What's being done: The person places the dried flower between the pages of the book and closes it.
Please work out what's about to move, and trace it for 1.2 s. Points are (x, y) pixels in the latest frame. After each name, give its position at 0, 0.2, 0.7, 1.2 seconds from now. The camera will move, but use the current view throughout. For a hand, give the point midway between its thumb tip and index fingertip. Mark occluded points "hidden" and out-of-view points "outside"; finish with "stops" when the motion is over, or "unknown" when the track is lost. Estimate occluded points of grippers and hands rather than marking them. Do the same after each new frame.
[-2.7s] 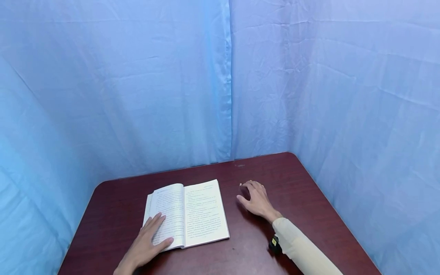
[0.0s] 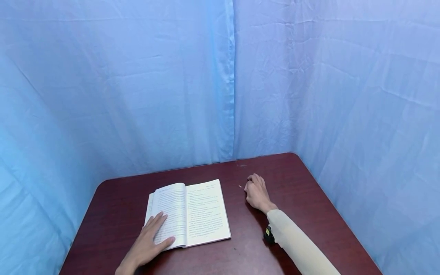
small pale dried flower bud: (241, 186) (239, 188) (226, 191) hidden
right hand: (250, 189) (249, 189) (237, 193) unknown

